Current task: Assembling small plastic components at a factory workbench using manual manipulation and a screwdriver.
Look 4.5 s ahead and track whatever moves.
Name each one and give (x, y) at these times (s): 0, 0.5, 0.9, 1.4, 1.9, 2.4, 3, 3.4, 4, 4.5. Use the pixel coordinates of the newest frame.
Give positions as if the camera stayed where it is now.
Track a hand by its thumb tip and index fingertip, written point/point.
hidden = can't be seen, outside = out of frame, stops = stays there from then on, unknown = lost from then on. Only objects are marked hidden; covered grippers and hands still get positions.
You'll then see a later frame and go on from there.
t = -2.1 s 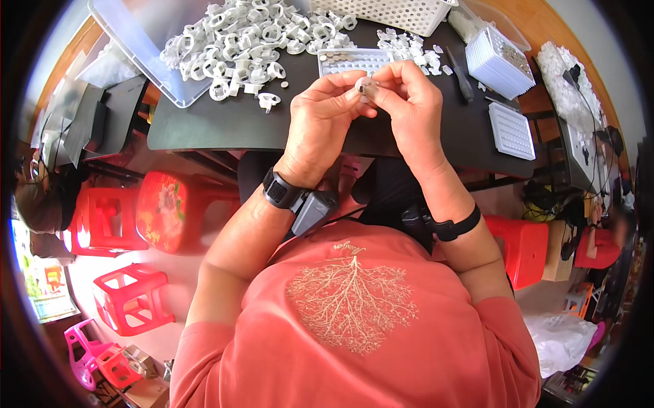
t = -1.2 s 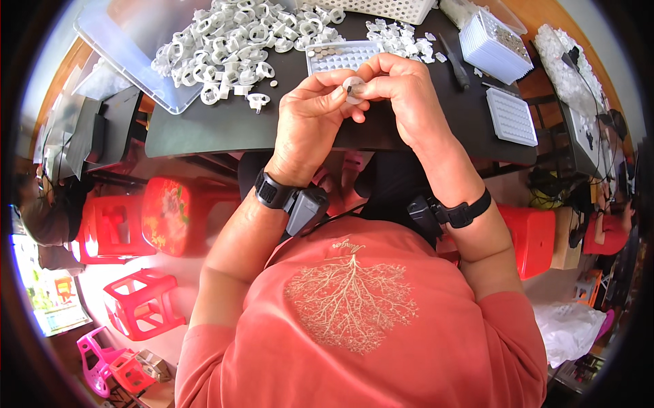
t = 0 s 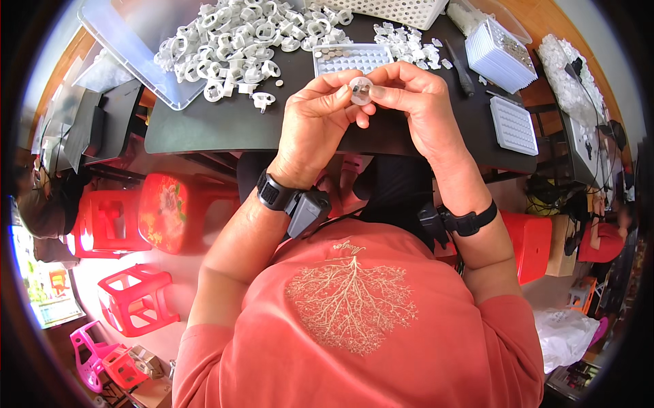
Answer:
dark-handled screwdriver: (461, 71) (461, 71) (461, 71) (461, 71) (461, 71) (461, 71) (461, 71) (457, 62) (440, 126) (422, 112)
silver button cell battery: hidden hidden hidden (373, 95) hidden hidden (401, 102) stops
right hand: (373, 90)/(373, 87) (379, 100)/(381, 94) (367, 107)/(373, 100) (381, 98)/(387, 96) (329, 149)/(334, 145) (329, 148)/(332, 141) (440, 79)/(446, 69) (464, 73)/(467, 62) (449, 141)/(440, 114) (425, 126)/(428, 114)

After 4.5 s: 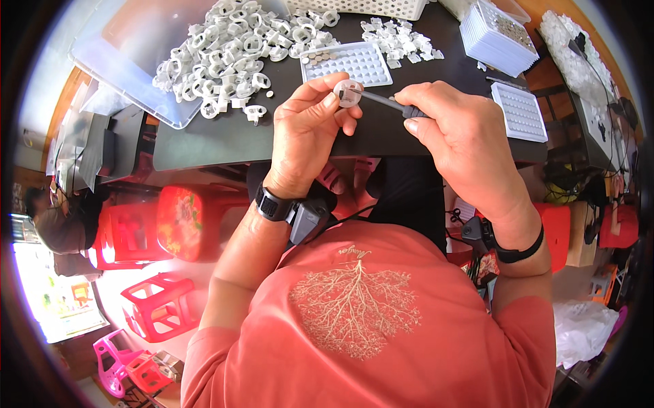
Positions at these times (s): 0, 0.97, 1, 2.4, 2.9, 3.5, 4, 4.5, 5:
dark-handled screwdriver: (405, 109) (401, 106) (402, 106) (411, 131) (411, 138) (411, 149) (410, 142) (412, 136) (384, 131)
left hand: (331, 92)/(344, 77) (334, 95)/(346, 81) (334, 95)/(346, 81) (341, 101)/(352, 85) stops
right hand: (413, 123)/(413, 111) (412, 111)/(414, 105) (413, 110)/(413, 103) (423, 143)/(409, 125) (419, 145)/(404, 133) (415, 161)/(409, 145) (412, 153)/(405, 133) (420, 145)/(406, 132) (401, 164)/(400, 157)

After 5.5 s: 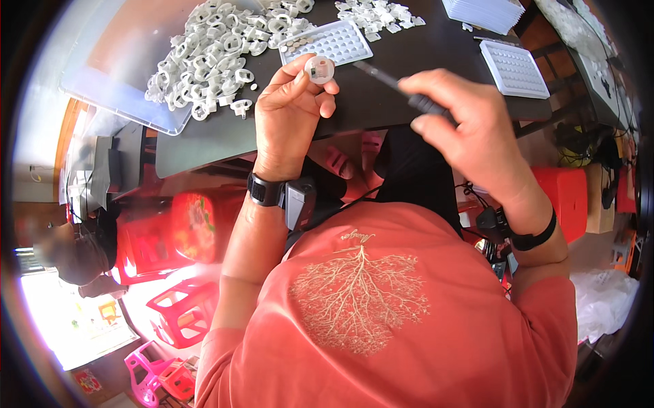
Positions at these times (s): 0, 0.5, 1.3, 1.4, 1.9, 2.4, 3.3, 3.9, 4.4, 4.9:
dark-handled screwdriver: (416, 98) (440, 30) (448, 40) stops
silver button cell battery: (373, 71) (373, 71) (371, 74) (370, 75) (363, 78) (289, 132) (311, 72) (308, 72) (311, 70) (313, 67)
right hand: (426, 114)/(415, 91) (442, 39)/(450, 30) (381, 74)/(382, 70) (382, 75)/(383, 72) (374, 83)/(377, 79) (306, 132)/(308, 130) (330, 72)/(329, 67) (328, 65)/(329, 63) stops

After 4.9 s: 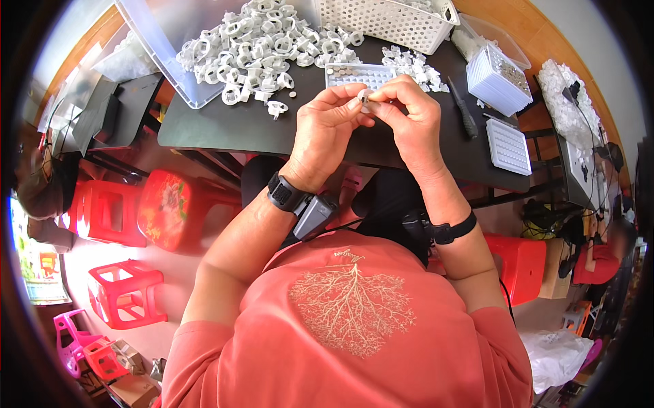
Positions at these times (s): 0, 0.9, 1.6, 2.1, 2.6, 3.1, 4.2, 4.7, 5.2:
white plastic ring housing: (367, 100) (369, 105) (349, 150) (327, 136) (336, 84) (355, 68) (357, 97) stops
silver button cell battery: (292, 94) (292, 94) (292, 94) (298, 98) (331, 137) (327, 127) (359, 97) (367, 94) (361, 98)
left hand: (354, 97)/(362, 88) (355, 102)/(363, 92) (339, 145)/(352, 141) (309, 134)/(325, 124) (320, 82)/(330, 72) (339, 64)/(349, 57) (345, 95)/(355, 88) (346, 99)/(353, 92) (345, 98)/(351, 93)
right hand: (374, 102)/(379, 103) (369, 102)/(369, 99) (315, 88)/(311, 85) (301, 99)/(303, 93) (341, 132)/(339, 133) (332, 134)/(334, 126) (369, 100)/(369, 96) stops

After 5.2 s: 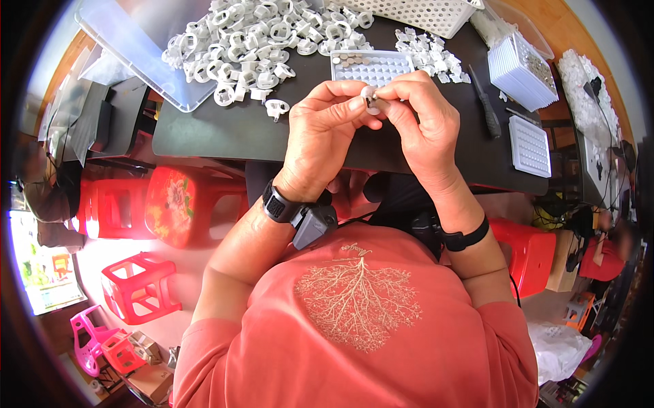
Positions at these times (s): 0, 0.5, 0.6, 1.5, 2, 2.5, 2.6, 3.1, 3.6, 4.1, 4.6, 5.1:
white plastic ring housing: (371, 99) (367, 100) (367, 100) (363, 94) (359, 91) (364, 92) (366, 91) (370, 97) (374, 102) (375, 108) (374, 109) (374, 115)
left hand: (355, 97)/(362, 90) (354, 94)/(361, 89) (354, 93)/(362, 88) (349, 89)/(356, 86) (347, 87)/(356, 81) (348, 90)/(360, 81) (349, 88)/(362, 80) (352, 93)/(363, 87) (360, 98)/(368, 90) (380, 116)/(374, 100) (386, 118)/(380, 97) (388, 127)/(381, 103)
right hand: (389, 97)/(389, 95) (379, 101)/(381, 98) (378, 101)/(380, 97) (370, 90)/(368, 86) (364, 87)/(360, 84) (364, 94)/(370, 95) (367, 91)/(374, 93) (374, 97)/(375, 91) (378, 101)/(379, 95) (385, 110)/(390, 106) stops

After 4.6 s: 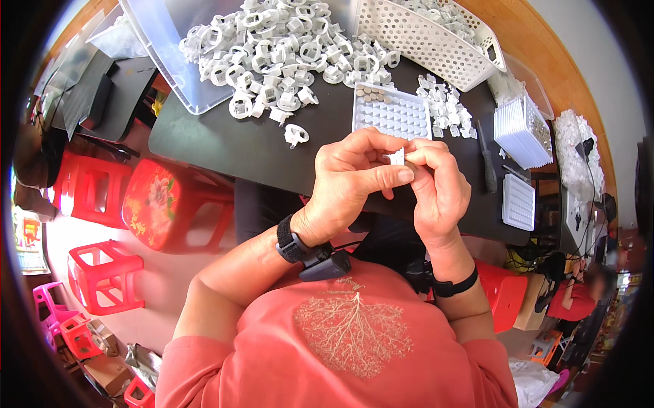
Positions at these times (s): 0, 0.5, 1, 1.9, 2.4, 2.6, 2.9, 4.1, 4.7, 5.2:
white plastic ring housing: (396, 159) (394, 165) (393, 151) (393, 154) (392, 153) (401, 152) (407, 146) (398, 144) stops
small white plastic cover: hidden hidden hidden hidden (434, 121) (439, 122) (476, 120) (365, 191) (369, 200) (373, 206)
left hand: (407, 170)/(403, 147) (406, 178)/(403, 154) (385, 155)/(391, 136) (379, 156)/(389, 144) (379, 161)/(392, 140) (389, 155)/(400, 138) (400, 146)/(403, 134) (385, 137)/(396, 126) (383, 136)/(393, 123) (385, 141)/(393, 127)
right hand: (403, 162)/(414, 159) (406, 163)/(412, 162) (410, 162)/(413, 155) (459, 104)/(457, 100) (435, 124)/(435, 117) (446, 120)/(449, 115) (475, 125)/(470, 116) (369, 201)/(373, 191) (377, 200)/(378, 196) (385, 204)/(387, 199)

